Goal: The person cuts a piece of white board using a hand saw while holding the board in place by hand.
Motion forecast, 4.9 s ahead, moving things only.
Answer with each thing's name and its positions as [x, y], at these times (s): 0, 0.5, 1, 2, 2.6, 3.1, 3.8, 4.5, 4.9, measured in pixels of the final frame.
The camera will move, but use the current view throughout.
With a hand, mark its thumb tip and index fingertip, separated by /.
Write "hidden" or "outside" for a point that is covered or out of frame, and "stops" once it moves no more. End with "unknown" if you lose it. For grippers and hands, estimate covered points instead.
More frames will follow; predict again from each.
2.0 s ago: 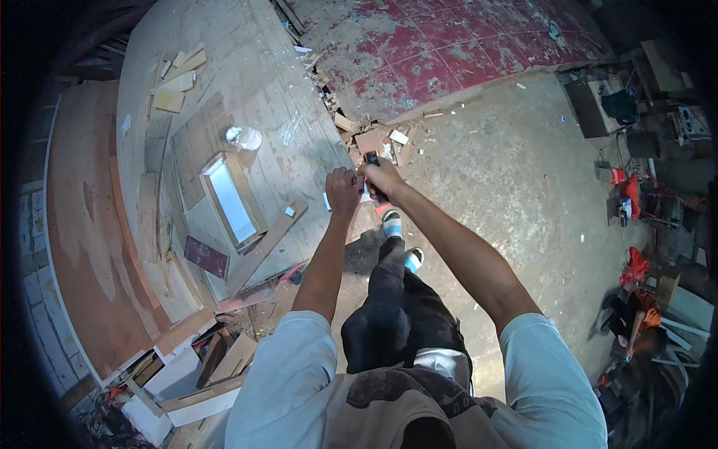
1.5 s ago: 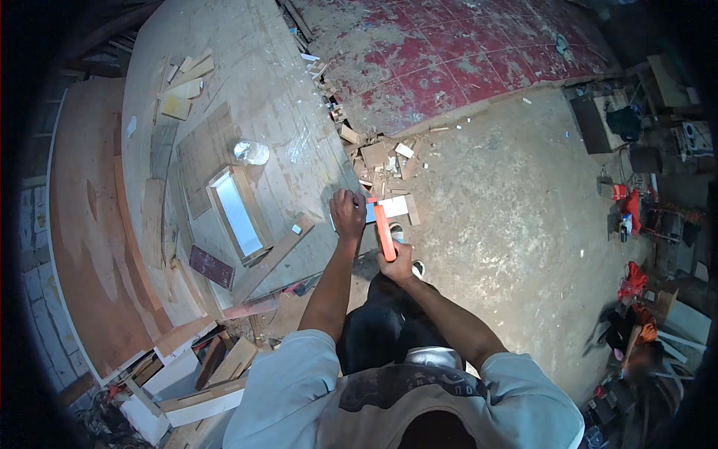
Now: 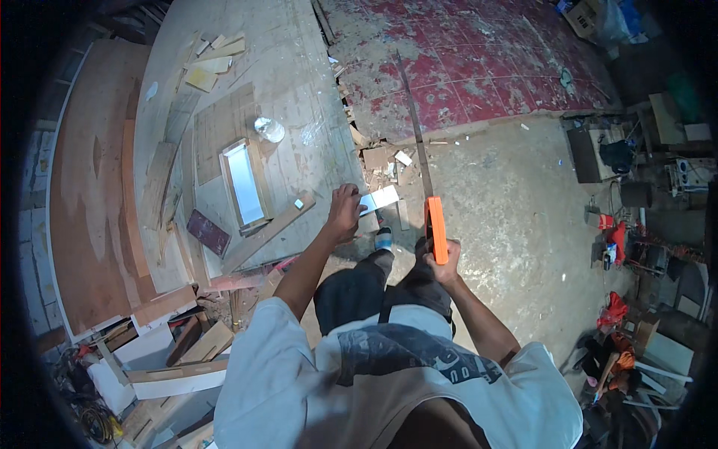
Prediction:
hand saw with orange handle: [433, 204] [419, 205] [409, 210] [418, 113] [423, 101] [418, 108] [418, 157] [424, 203] [405, 208]
white board strip: [369, 202] [375, 198] [375, 191] [354, 172] [355, 162] [353, 173] [364, 183] stops
left hand: [366, 210]/[365, 196] [367, 209]/[362, 195] [363, 202]/[361, 190] [366, 182]/[378, 170] [373, 174]/[383, 160] [371, 182]/[379, 169] [378, 199]/[372, 182] [367, 195]/[363, 172] [368, 192]/[362, 174]
right hand: [425, 254]/[428, 254] [416, 255]/[418, 254] [411, 260]/[414, 258] [427, 183]/[429, 177] [426, 155]/[423, 138] [420, 158]/[418, 144] [418, 191]/[416, 192] [422, 248]/[427, 242] [406, 255]/[409, 239]

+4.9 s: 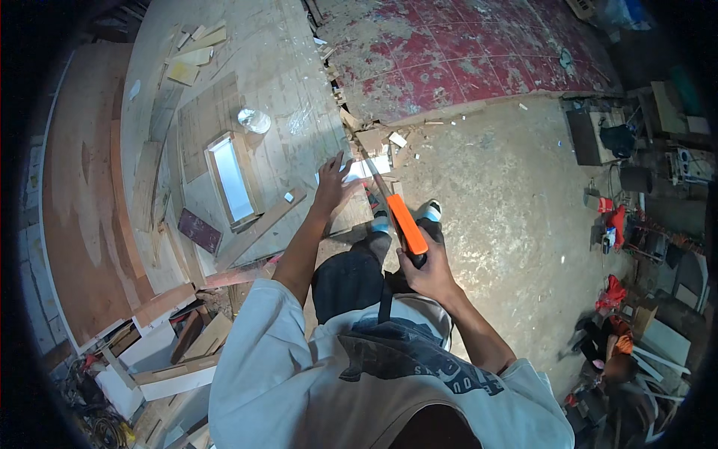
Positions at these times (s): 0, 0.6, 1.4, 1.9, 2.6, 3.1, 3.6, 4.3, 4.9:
hand saw with orange handle: [396, 202] [378, 201] [385, 196] [383, 201] [389, 178] [354, 170] [354, 141] [369, 158] [350, 141]
white board strip: [355, 171] [354, 170] [351, 170] [350, 169] [353, 171] [336, 184] [346, 178] [349, 175] [342, 176]
left hand: [357, 180]/[350, 162] [350, 156]/[344, 160] [352, 182]/[349, 162] stops
right hand: [399, 253]/[401, 235] [383, 254]/[384, 229] [388, 249]/[391, 224] [387, 258]/[390, 229] [376, 219]/[385, 199] [326, 130]/[332, 142] [345, 148]/[346, 153] [343, 130]/[347, 130] [346, 145]/[346, 152]

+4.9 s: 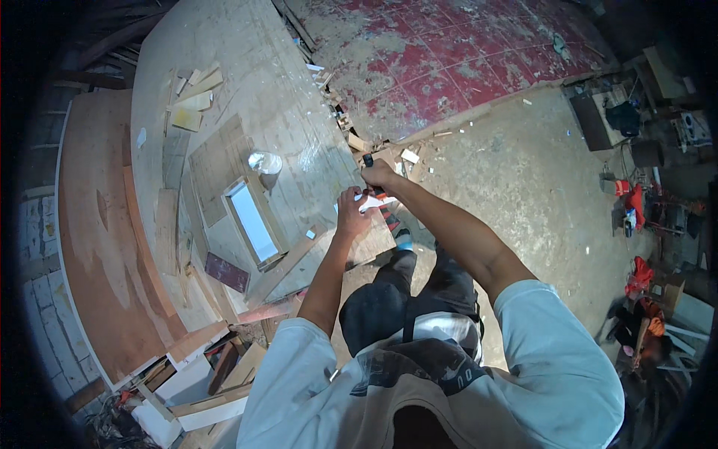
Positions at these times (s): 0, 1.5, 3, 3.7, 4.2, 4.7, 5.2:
hand saw with orange handle: [371, 168] [377, 168] [403, 214] [380, 187] [391, 208] [377, 171] [401, 205]
right hand: [367, 172]/[368, 180] [369, 174]/[370, 180] [374, 191]/[379, 191] [364, 175]/[366, 180] [364, 185]/[367, 186] [371, 180]/[371, 185] [381, 218]/[385, 216]

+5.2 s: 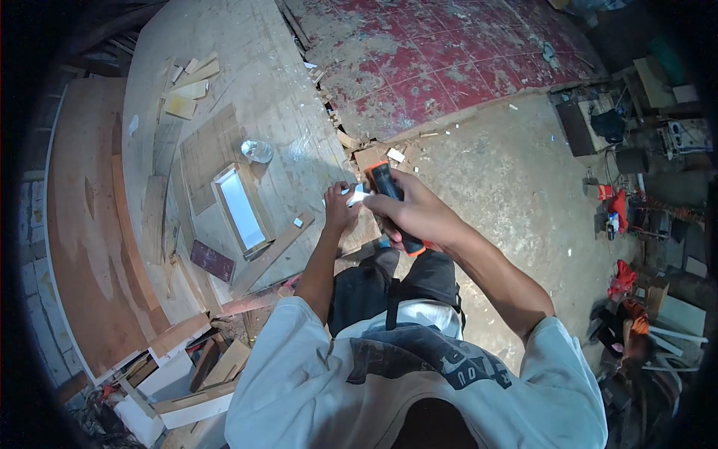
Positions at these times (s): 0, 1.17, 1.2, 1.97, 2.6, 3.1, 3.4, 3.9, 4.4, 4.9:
hand saw with orange handle: [385, 189] [374, 197] [377, 199] [358, 171] [364, 179] [362, 180] [381, 168] [364, 180] [376, 189] [364, 181]
right hand: [365, 200]/[369, 199] [351, 175]/[355, 175] [353, 177]/[358, 177] [350, 175]/[351, 180] [354, 182]/[357, 183] [351, 178]/[353, 180] [362, 175]/[369, 172] [348, 170]/[352, 171] [357, 174]/[360, 174] [350, 174]/[353, 175]

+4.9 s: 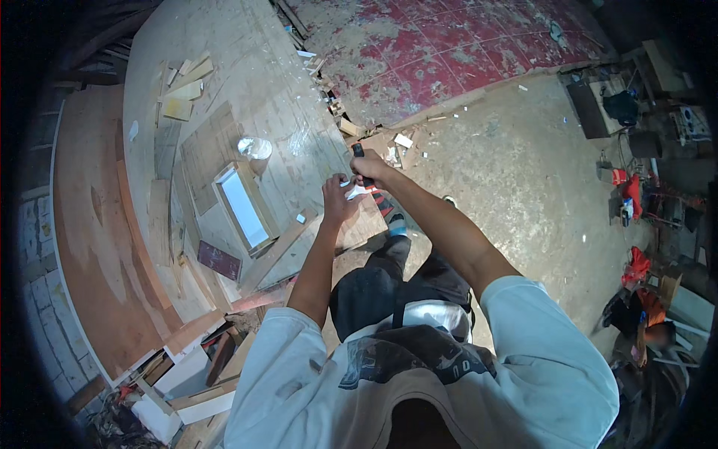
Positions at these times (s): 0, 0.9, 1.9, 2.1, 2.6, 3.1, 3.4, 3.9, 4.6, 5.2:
hand saw with orange handle: [365, 174] [382, 175] [377, 181] [376, 180] [407, 203] [415, 201] [404, 212] [434, 193] [469, 131] [523, 146]
white board strip: [356, 191] [364, 190] [365, 191] [364, 191] [363, 185] [349, 190] [364, 184] [356, 179] [387, 204] [432, 207]
left hand: [364, 199]/[354, 184] [370, 201]/[361, 181] [368, 203]/[362, 183] [368, 202]/[362, 183] [364, 198]/[357, 179] [351, 197]/[351, 185] [355, 190]/[351, 178] [361, 213]/[350, 181] [397, 198]/[410, 190] [443, 206]/[458, 200]
right hand: [350, 167]/[352, 168] [366, 174]/[369, 173] [376, 217]/[379, 219] [376, 219]/[379, 220] [408, 254]/[413, 255] [422, 251]/[422, 248] [415, 263]/[415, 257] [444, 266]/[446, 261] [507, 223]/[507, 215] [554, 232]/[558, 224]

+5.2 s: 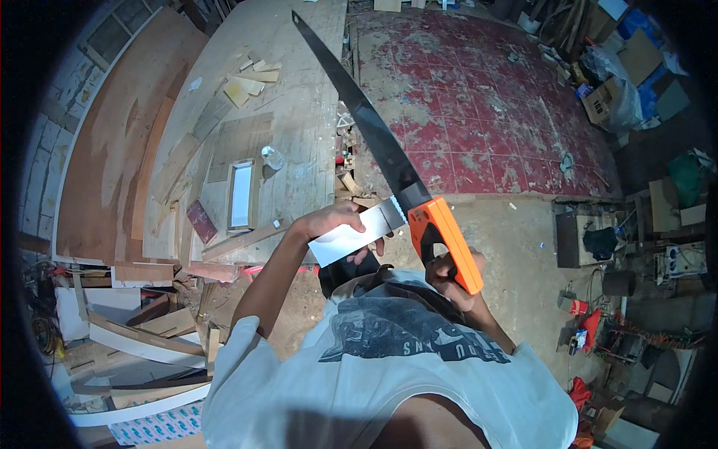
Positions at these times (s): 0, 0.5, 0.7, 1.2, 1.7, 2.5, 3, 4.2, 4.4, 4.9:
hand saw with orange handle: [430, 213] [449, 209] [444, 206] [427, 209] [425, 214] [425, 212] [420, 208] [358, 260] [352, 262] [344, 255]
white board strip: [357, 232] [373, 203] [372, 204] [365, 212] [362, 222] [364, 220] [366, 208] [336, 231] stops
left hand: [361, 231]/[378, 239] [381, 201]/[396, 197] [374, 203]/[382, 198] [374, 210]/[377, 203] [378, 214]/[379, 205] [384, 212]/[386, 205] [373, 207]/[374, 201] [336, 240]/[340, 221] stops
right hand: [437, 282]/[441, 277] [452, 282]/[456, 272] [448, 278]/[451, 269] [433, 281]/[437, 275] [431, 283]/[436, 276] [430, 279]/[435, 273] [426, 275]/[429, 269] [355, 300]/[358, 289] [346, 301]/[350, 293] [336, 293]/[339, 281]

